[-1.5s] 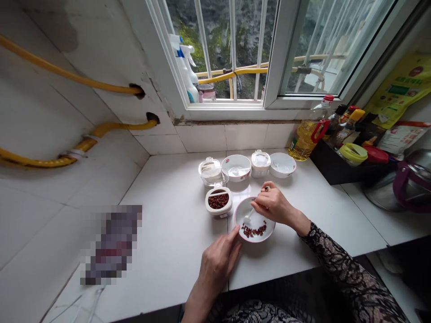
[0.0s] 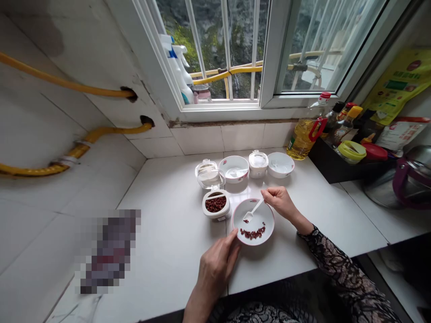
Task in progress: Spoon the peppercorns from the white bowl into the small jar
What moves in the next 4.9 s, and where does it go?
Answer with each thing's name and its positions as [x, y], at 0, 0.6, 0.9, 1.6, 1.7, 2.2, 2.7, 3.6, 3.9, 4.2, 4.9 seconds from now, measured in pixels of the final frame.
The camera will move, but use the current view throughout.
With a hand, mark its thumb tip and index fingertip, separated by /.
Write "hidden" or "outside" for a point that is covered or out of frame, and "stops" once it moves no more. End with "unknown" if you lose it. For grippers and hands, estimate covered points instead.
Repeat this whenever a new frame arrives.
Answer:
small white plastic spoon: [255, 209] [224, 193] [239, 192] [256, 227] [256, 226] [259, 216] [230, 189] [250, 220] [250, 225] [253, 218] [257, 207]
right hand: [260, 190]/[271, 204] [228, 185]/[239, 195] [246, 183]/[256, 196] [259, 209]/[273, 221] [259, 207]/[275, 219] [263, 197]/[274, 213] [238, 173]/[249, 188] [252, 204]/[263, 215] [252, 206]/[267, 217] [256, 198]/[269, 212] [260, 191]/[272, 205]

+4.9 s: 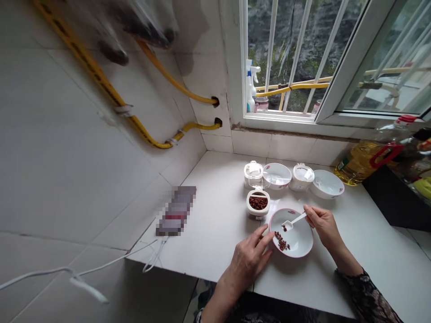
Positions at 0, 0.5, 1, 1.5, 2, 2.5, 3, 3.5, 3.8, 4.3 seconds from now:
small white plastic spoon: [296, 220] [286, 204] [269, 196] [284, 222] [286, 232] [285, 232] [290, 220] [273, 191] [272, 199] [284, 229]
left hand: [270, 248]/[274, 233] [273, 251]/[272, 236] [273, 250]/[272, 236] [272, 252]/[271, 236] [273, 249]/[273, 241] [275, 250]/[273, 243] [274, 250]/[273, 242] [272, 249]/[272, 241] [273, 249]/[272, 241] [273, 251]/[274, 245]
right hand: [304, 205]/[312, 223] [295, 190]/[304, 208] [275, 191]/[282, 203] [291, 213]/[297, 225] [291, 218]/[301, 232] [292, 215]/[304, 231] [298, 204]/[305, 222] [282, 182]/[288, 198] [278, 196]/[282, 205] [290, 223]/[296, 234]

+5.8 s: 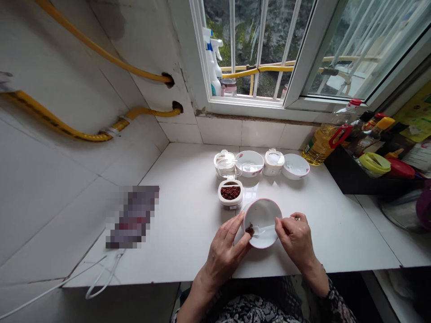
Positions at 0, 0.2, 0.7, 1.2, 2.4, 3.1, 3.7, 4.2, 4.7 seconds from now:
small white plastic spoon: [265, 228] [264, 227] [266, 224] [254, 191] [270, 225] [265, 228] [265, 207] [245, 190] [260, 200]
right hand: [278, 218]/[282, 235] [275, 219]/[279, 238] [281, 213]/[280, 231] [267, 187]/[265, 199] [281, 217]/[286, 235] [277, 220]/[279, 240] [281, 200]/[281, 219] [250, 190]/[255, 199] [270, 197]/[271, 210]

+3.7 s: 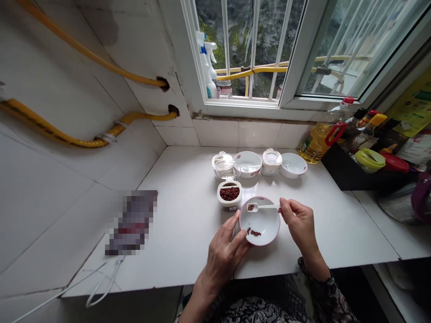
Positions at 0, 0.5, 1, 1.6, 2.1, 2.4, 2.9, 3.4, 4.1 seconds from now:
small white plastic spoon: [264, 206] [243, 190] [258, 200] [272, 226] [262, 229] [262, 225] [267, 215] [243, 190] [262, 216]
right hand: [279, 199]/[280, 217] [248, 190]/[254, 198] [268, 196]/[270, 208] [281, 216]/[290, 234] [271, 224]/[275, 244] [275, 220]/[275, 241] [281, 210]/[280, 230] [253, 191]/[258, 202] [273, 215]/[275, 226]

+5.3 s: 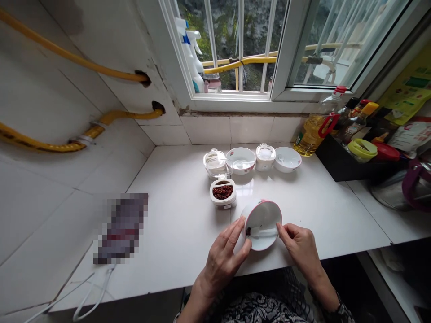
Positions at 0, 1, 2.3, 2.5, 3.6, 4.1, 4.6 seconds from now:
small white plastic spoon: [263, 231] [266, 216] [248, 192] [261, 208] [265, 232] [263, 229] [251, 191]
white bowl with pink rim: [263, 225] [257, 220] [254, 215] [254, 215] [260, 227] [260, 230] [240, 231]
left hand: [242, 242]/[250, 243] [243, 236]/[244, 235] [244, 238]/[242, 225] [245, 237]/[243, 226] [236, 243]/[245, 245] [243, 244]/[245, 246] [227, 249]/[227, 251]
right hand: [276, 224]/[283, 244] [282, 213]/[280, 231] [262, 194]/[262, 202] [274, 209]/[274, 217] [279, 229]/[284, 248] [279, 228]/[278, 244] [268, 191]/[269, 208]

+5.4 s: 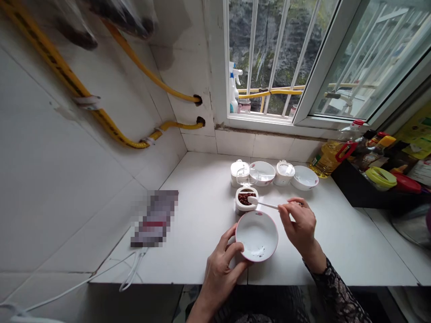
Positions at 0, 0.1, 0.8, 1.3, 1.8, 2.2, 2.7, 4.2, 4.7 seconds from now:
small white plastic spoon: [265, 205] [266, 218] [276, 244] [277, 247] [277, 247] [266, 240] stops
white bowl with pink rim: [257, 236] [257, 237] [269, 240] stops
white bowl with pink pattern: [304, 178] [304, 178] [304, 178] [304, 178] [304, 178] [304, 178] [304, 178] [321, 220] [321, 219]
left hand: [241, 254]/[244, 254] [242, 254]/[244, 255] [255, 257]/[256, 257] [254, 259]/[255, 238] [244, 189]/[242, 171] [246, 195]/[256, 183] [253, 203]/[258, 189] [248, 210]/[241, 181] [246, 210]/[234, 181]
right hand: [279, 207]/[278, 217] [281, 215]/[283, 230] [285, 234]/[294, 253] [287, 236]/[297, 254] [295, 237]/[303, 256] [305, 237]/[310, 257] [311, 221]/[312, 231] [333, 223]/[329, 215] [316, 196]/[315, 178]

